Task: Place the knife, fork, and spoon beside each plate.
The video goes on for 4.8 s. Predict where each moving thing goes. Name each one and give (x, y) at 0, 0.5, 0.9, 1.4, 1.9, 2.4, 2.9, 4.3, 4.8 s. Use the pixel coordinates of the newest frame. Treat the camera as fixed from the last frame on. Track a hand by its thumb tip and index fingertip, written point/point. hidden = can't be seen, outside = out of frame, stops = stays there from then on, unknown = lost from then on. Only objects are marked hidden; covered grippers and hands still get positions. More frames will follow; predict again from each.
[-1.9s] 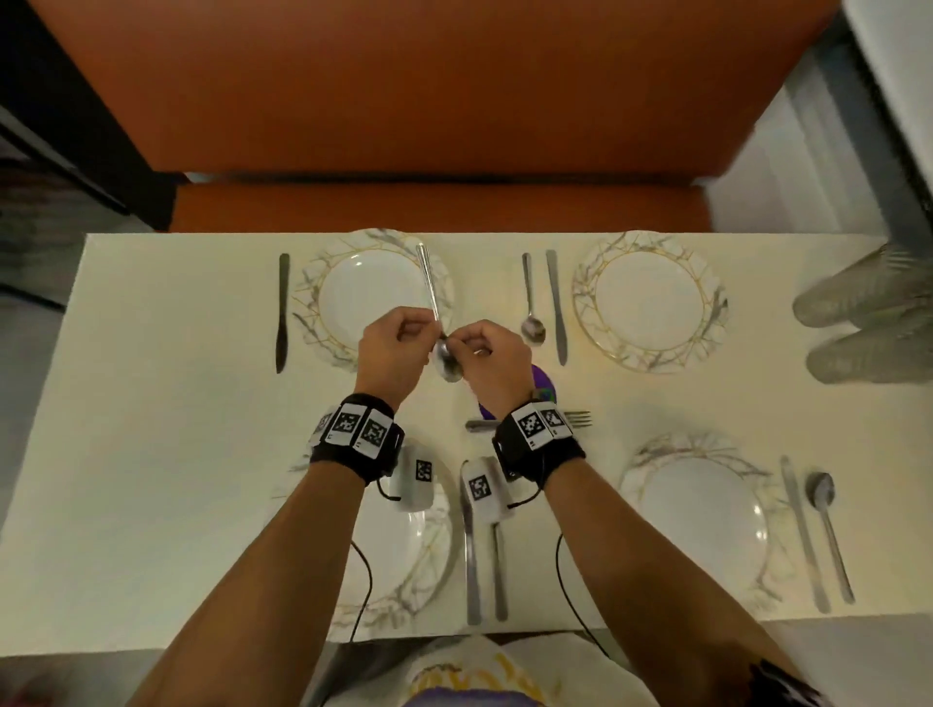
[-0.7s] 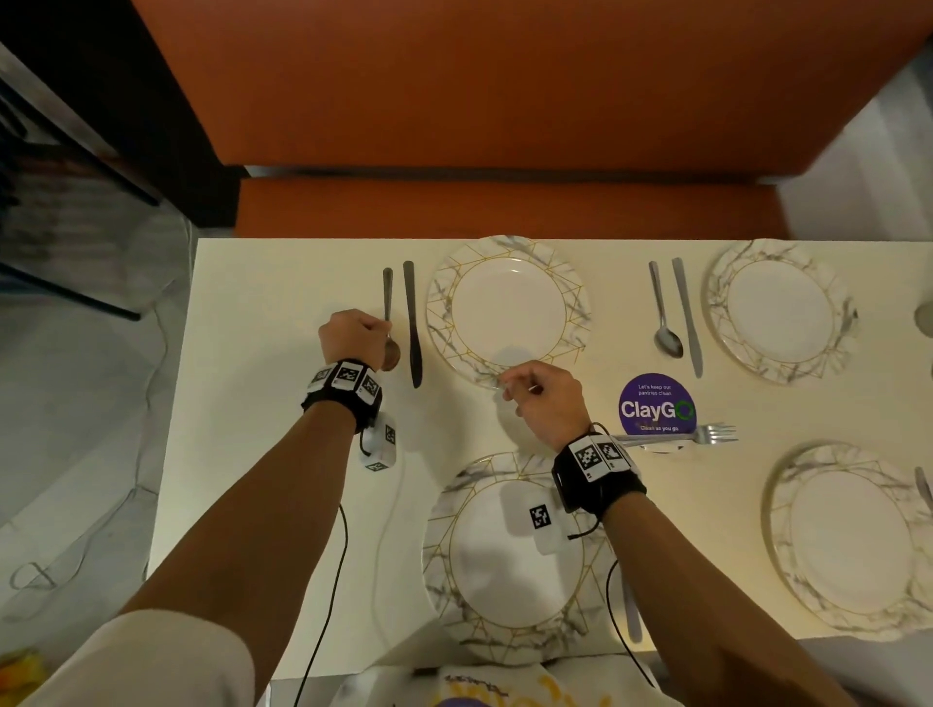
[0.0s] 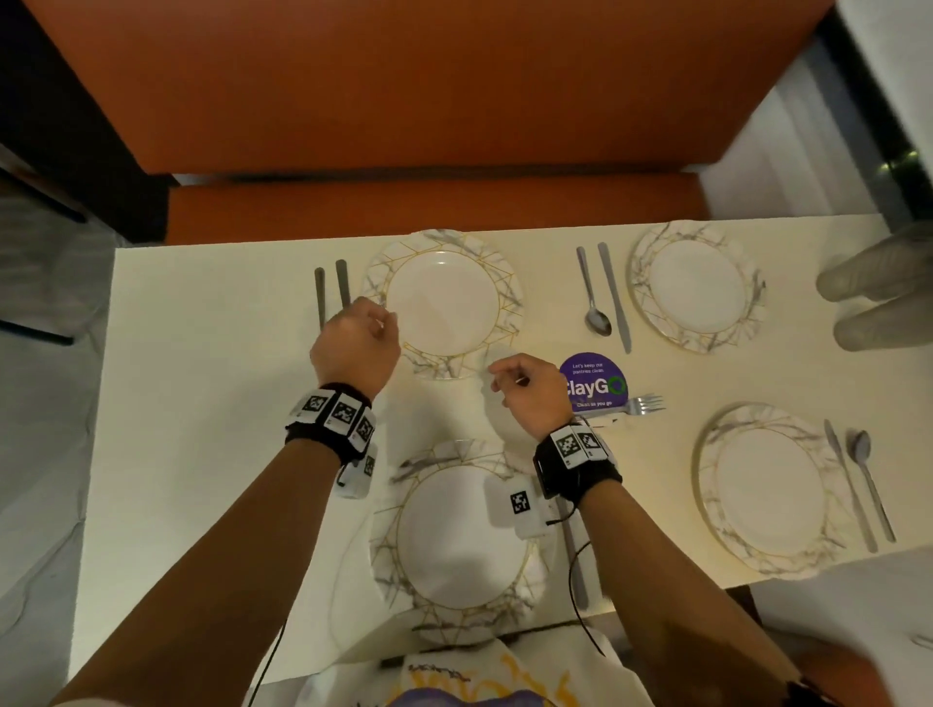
metal fork: hidden hidden hidden hidden hidden (335, 523) (351, 544) (350, 562) (350, 562)
metal fork: (620, 408) (603, 411) (613, 409) (614, 388) (519, 434) (427, 508) (448, 515) (504, 518) (673, 491)
left hand: (390, 313)/(386, 320) (588, 407)/(583, 401) (613, 417)/(603, 408) (620, 399)/(617, 389) (525, 456)/(511, 448) (333, 534)/(340, 529) (346, 547)/(345, 556) (512, 525)/(500, 512) (667, 497)/(661, 491)
right hand: (502, 376)/(490, 373) (636, 400)/(639, 386) (656, 401)/(651, 400) (655, 344)/(648, 345) (526, 413)/(524, 407) (425, 485)/(418, 487) (449, 492)/(442, 494) (510, 496)/(511, 497) (686, 462)/(677, 464)

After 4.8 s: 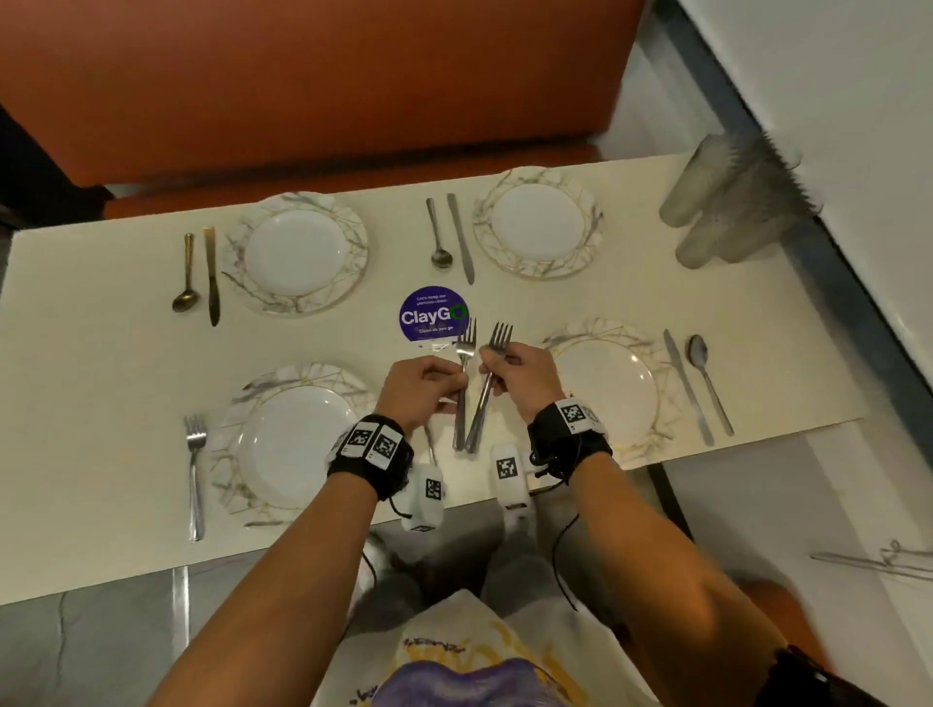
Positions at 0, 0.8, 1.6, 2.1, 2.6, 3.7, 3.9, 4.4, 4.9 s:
metal fork: (464, 382) (518, 406) (519, 424) stops
metal fork: hidden hidden hidden hidden (563, 301) (606, 203) stops
metal fork: (487, 386) (577, 372) (558, 367) (522, 330) (542, 275) (548, 259) (547, 259) (544, 261) (500, 270)
left hand: (463, 382)/(461, 379) (516, 398)/(518, 404) (553, 365)/(550, 370) (496, 340)/(496, 324) (539, 274)/(539, 274) (544, 230)/(549, 231) (541, 230)/(547, 230) (542, 233)/(540, 235) (491, 239)/(492, 243)
right hand: (484, 353)/(480, 357) (569, 338)/(570, 350) (551, 332)/(551, 341) (557, 319)/(551, 318) (563, 299)/(564, 297) (614, 213)/(610, 215) (614, 214)/(610, 216) (629, 202)/(624, 200) (510, 262)/(507, 262)

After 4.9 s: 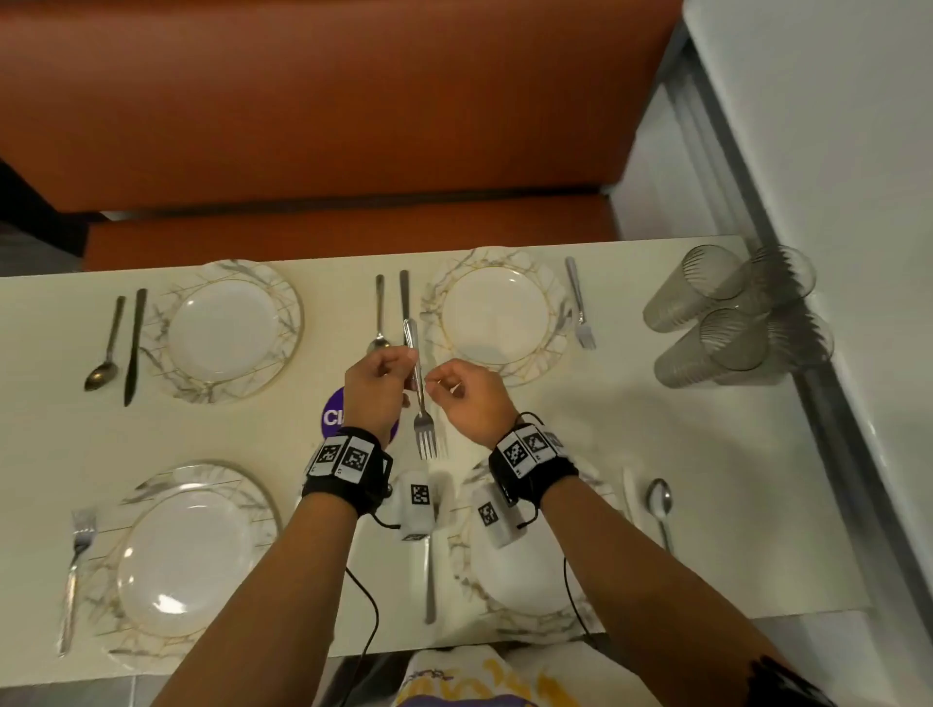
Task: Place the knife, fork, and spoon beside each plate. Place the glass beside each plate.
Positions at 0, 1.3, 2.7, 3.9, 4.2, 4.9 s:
metal fork: (418, 391) (313, 320) stops
ribbed drinking glass: (710, 350) (710, 350) (710, 350) (710, 350) (698, 343) (681, 358)
ribbed drinking glass: (783, 346) (783, 346) (783, 346) (783, 346) (757, 334) (750, 354)
left hand: (411, 355)/(413, 357) (237, 417)/(247, 416) (234, 417)/(243, 413) (615, 360)/(629, 357) (729, 381)/(749, 309) (718, 408)/(722, 325)
right hand: (430, 384)/(430, 380) (316, 328)/(318, 340) (319, 332)/(314, 343) (688, 364)/(675, 344) (776, 363)/(783, 299) (759, 384)/(778, 325)

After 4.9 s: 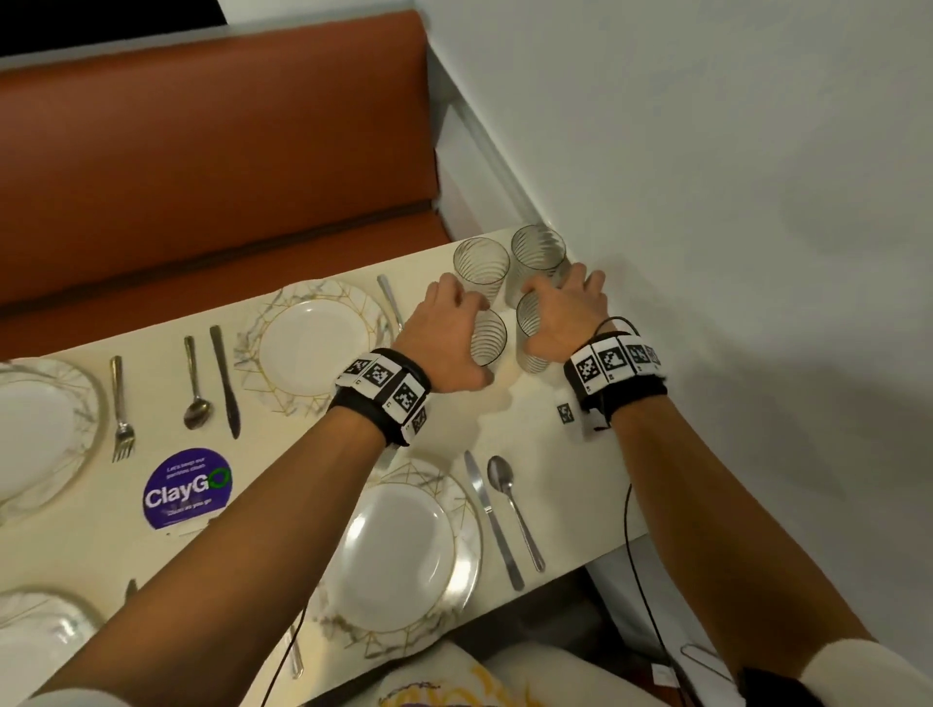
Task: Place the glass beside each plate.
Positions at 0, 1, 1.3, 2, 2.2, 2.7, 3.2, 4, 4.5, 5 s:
ribbed drinking glass: (481, 343) outside outside outside stops
ribbed drinking glass: (538, 324) outside outside (29, 566) stops
ribbed drinking glass: (481, 268) (481, 268) (481, 268) (481, 268) (481, 268) (481, 268) (479, 276) (380, 312) (287, 397) (276, 418)
ribbed drinking glass: (536, 255) (536, 255) (536, 255) (536, 255) (536, 255) (536, 255) (522, 268) (470, 299) (399, 384) (433, 398)
left hand: (491, 380)/(481, 307) outside outside outside outside (314, 351)/(321, 336) (500, 293)/(473, 221) (403, 314)/(356, 270) (293, 416)/(241, 367) (286, 454)/(227, 402)
right hand: (525, 349)/(530, 295) outside outside outside outside/(17, 476) (388, 345)/(393, 328) (519, 277)/(521, 214) (460, 314)/(463, 256) (369, 426)/(369, 359) (409, 447)/(409, 385)

